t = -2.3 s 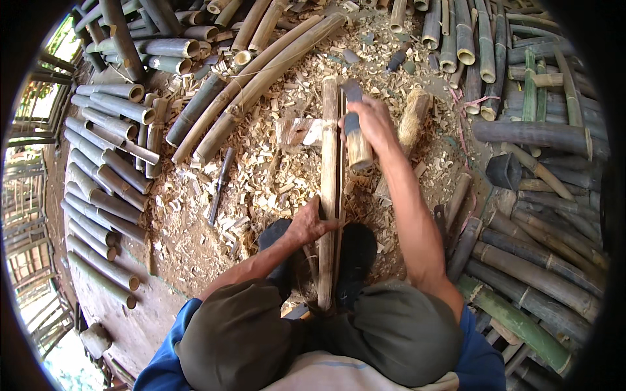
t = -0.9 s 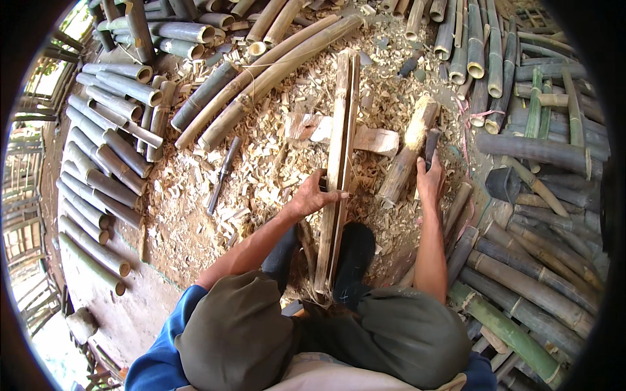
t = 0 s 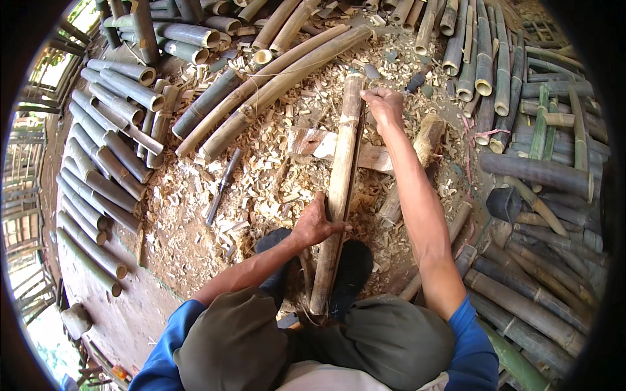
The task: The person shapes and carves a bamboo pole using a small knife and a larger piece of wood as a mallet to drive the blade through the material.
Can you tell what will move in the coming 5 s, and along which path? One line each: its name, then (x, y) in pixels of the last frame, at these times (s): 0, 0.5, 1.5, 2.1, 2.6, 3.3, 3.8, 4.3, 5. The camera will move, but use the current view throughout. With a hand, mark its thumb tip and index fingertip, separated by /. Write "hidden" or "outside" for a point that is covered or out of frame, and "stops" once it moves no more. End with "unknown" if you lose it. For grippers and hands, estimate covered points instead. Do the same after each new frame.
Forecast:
split bamboo pole: (338, 194) (340, 193) (337, 194) (330, 142) (392, 112) (451, 277) (420, 297) (459, 270) (459, 270)
pale whole bamboo pole: (281, 84) (281, 84) (281, 84) (281, 84) (281, 84) (281, 84) (281, 84) (281, 84) (318, 70)
left hand: (347, 228)/(324, 204) (349, 227)/(325, 205) (341, 227)/(334, 203) (341, 140)/(334, 130) (348, 258)/(346, 255) (130, 181)/(136, 176) (153, 265)/(152, 260) (165, 210)/(155, 194) (304, 118)/(299, 107)
right hand: (359, 93)/(362, 95) (361, 96)/(363, 104) (350, 89)/(354, 94) (384, 138)/(381, 133) (372, 149)/(390, 136) (413, 326)/(433, 320) (388, 333)/(400, 329) unknown

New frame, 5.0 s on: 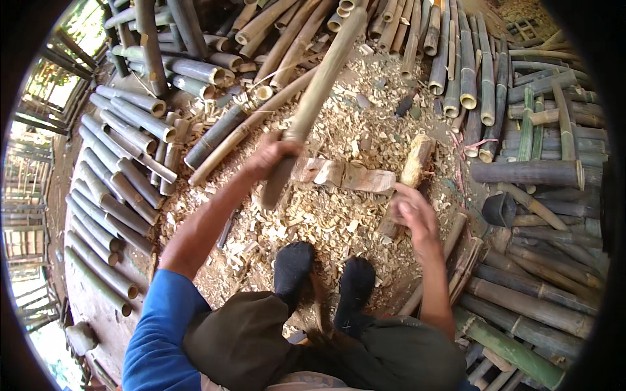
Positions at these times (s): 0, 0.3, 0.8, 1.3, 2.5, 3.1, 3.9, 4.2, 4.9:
pale whole bamboo pole: (311, 106) (371, 130) (308, 106) (331, 228) (334, 233) (333, 233) (331, 228) stops
frayed wooden log mallet: (410, 178) (410, 178) (410, 178) (410, 178) (410, 178) (410, 178) (409, 185) (401, 189) (397, 193)
narrow metal chisel: (226, 231) (226, 231) (226, 231) (226, 231) (226, 231) (226, 231) (231, 203) (216, 169) (273, 126)
left hand: (302, 149)/(297, 139) (325, 139)/(320, 75) (342, 82)/(327, 77) (345, 247)/(334, 239) (343, 214)/(329, 215) (336, 210)/(328, 205) (235, 202)/(230, 199) (208, 149)/(205, 149) (275, 101)/(273, 98)
right hand: (399, 205)/(399, 184) (391, 225)/(380, 192) (402, 210)/(397, 206) (356, 231)/(351, 227) (379, 211)/(397, 207) (384, 205)/(396, 210) (397, 200)/(415, 201) (385, 239)/(413, 225) (386, 229)/(408, 211)

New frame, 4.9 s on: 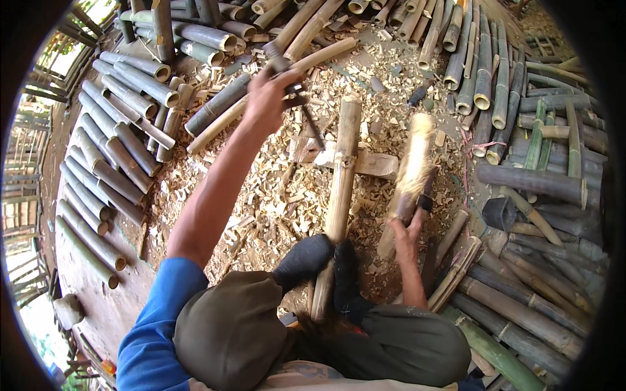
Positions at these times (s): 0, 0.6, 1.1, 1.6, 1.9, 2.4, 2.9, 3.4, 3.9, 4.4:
frayed wooden log mallet: (409, 183) (430, 177) (425, 179) (425, 177) (425, 177) (423, 177) (431, 171) (465, 150) (487, 38) hidden
narrow metal chisel: (294, 93) (377, 115) (373, 106) (370, 109) (374, 112) (374, 112) (370, 111) (371, 122) (352, 115) (359, 112)
left hand: (296, 70)/(294, 68) (414, 114)/(407, 117) (411, 103)/(399, 98) (409, 106)/(398, 113) (410, 109)/(404, 114) (409, 110)/(400, 118) (407, 111)/(397, 118) (407, 122)/(394, 124) (379, 105)/(373, 112) (385, 101)/(380, 110)
right hand: (392, 218)/(415, 203) (416, 208)/(421, 192) (406, 208)/(415, 194) (403, 211)/(416, 195) (403, 212)/(415, 193) (402, 212)/(415, 194) (407, 209)/(419, 191) (444, 198)/(458, 174) (482, 65)/(480, 17) unknown

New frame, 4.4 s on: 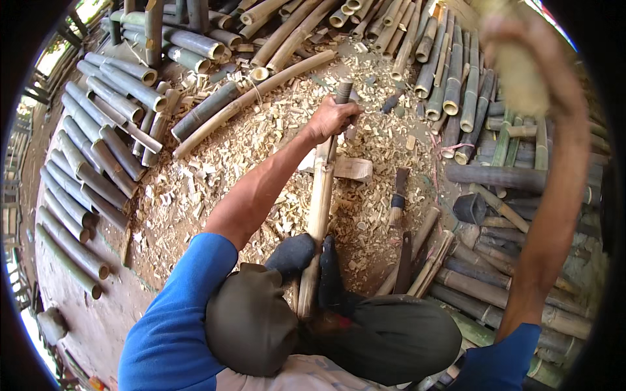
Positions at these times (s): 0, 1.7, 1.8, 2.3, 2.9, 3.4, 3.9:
frayed wooden log mallet: (507, 44) (357, 83) (388, 67) (472, 153) (476, 174) (471, 170) (478, 167)
narrow metal chisel: (337, 119) (329, 125) (327, 121) (317, 163) (371, 134) stops
left hand: (360, 110)/(355, 117) (350, 116)/(347, 123) (347, 106)/(345, 114) (339, 160)/(335, 164) (404, 137)/(389, 141) (406, 138)/(386, 144) (396, 135)/(384, 140)
right hand: (486, 33)/(487, 10) (402, 115)/(415, 85) (421, 111)/(427, 70) (445, 191)/(458, 167) (452, 197)/(451, 186) (447, 195)/(446, 182) (459, 193)/(462, 177)

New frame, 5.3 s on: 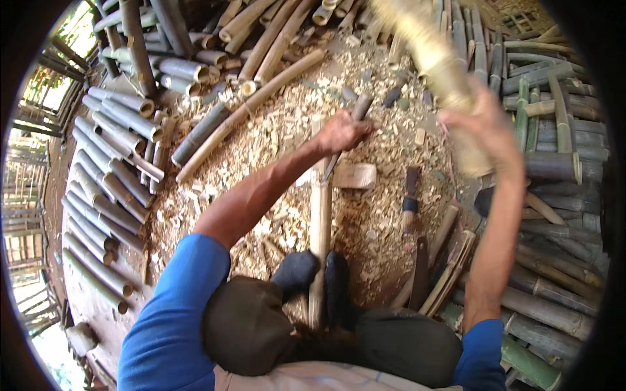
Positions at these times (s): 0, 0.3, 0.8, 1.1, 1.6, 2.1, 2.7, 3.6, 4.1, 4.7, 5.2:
frayed wooden log mallet: (440, 68) (525, 78) (477, 71) (523, 65) (439, 75) (472, 150) (458, 151) (504, 122) (437, 72) (419, 99) (421, 161)
narrow metal chisel: (348, 133) (354, 133) (352, 132) (355, 133) (347, 136) (352, 100) (359, 107) (362, 108) (358, 105) (359, 107) (385, 152)
left hand: (375, 125)/(367, 131) (392, 125)/(376, 140) (381, 130)/(376, 132) (382, 126)/(366, 138) (376, 153)/(369, 159) (385, 90)/(379, 100) (389, 104)/(387, 110) (392, 113)/(386, 117) (385, 102)/(386, 108) (385, 103)/(378, 111) (388, 158)/(385, 157)
right hand: (441, 106)/(449, 74) (507, 81)/(509, 72) (455, 122)/(466, 87) (505, 84)/(504, 66) (444, 138)/(453, 102) (458, 186)/(457, 174) (444, 190)/(447, 176) (471, 150)/(472, 135) (431, 116)/(446, 91) (416, 135)/(424, 117) (418, 177)/(418, 175)

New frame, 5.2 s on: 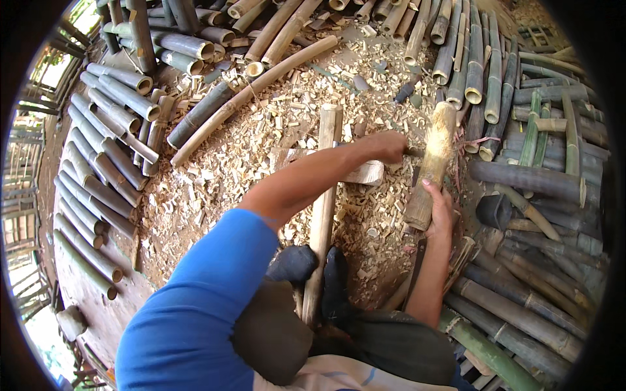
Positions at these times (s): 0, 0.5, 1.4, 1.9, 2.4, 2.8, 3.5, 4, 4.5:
frayed wooden log mallet: (433, 164) (464, 161) (445, 117) (518, 163) (498, 192) (485, 184) (486, 168) (398, 184) (400, 194)
narrow metal chisel: (396, 151) (379, 126) (368, 143) (390, 131) (391, 172) (374, 173) (369, 181) (366, 179) (360, 174)
left hand: (399, 157)/(395, 155) (411, 128)/(399, 133) (398, 146)/(382, 153) (398, 131)/(392, 131) (418, 185)/(407, 191) (399, 179)/(390, 188) (394, 193)/(381, 201) (390, 190)/(387, 194) (390, 187)/(381, 192)
right hand: (428, 181)/(427, 178) (455, 184)/(451, 179) (437, 176)/(454, 144) (502, 187)/(500, 176) (481, 215)/(479, 203) (470, 213)/(469, 198) (480, 203)/(491, 171) (397, 216)/(413, 204) (358, 283)/(360, 272)

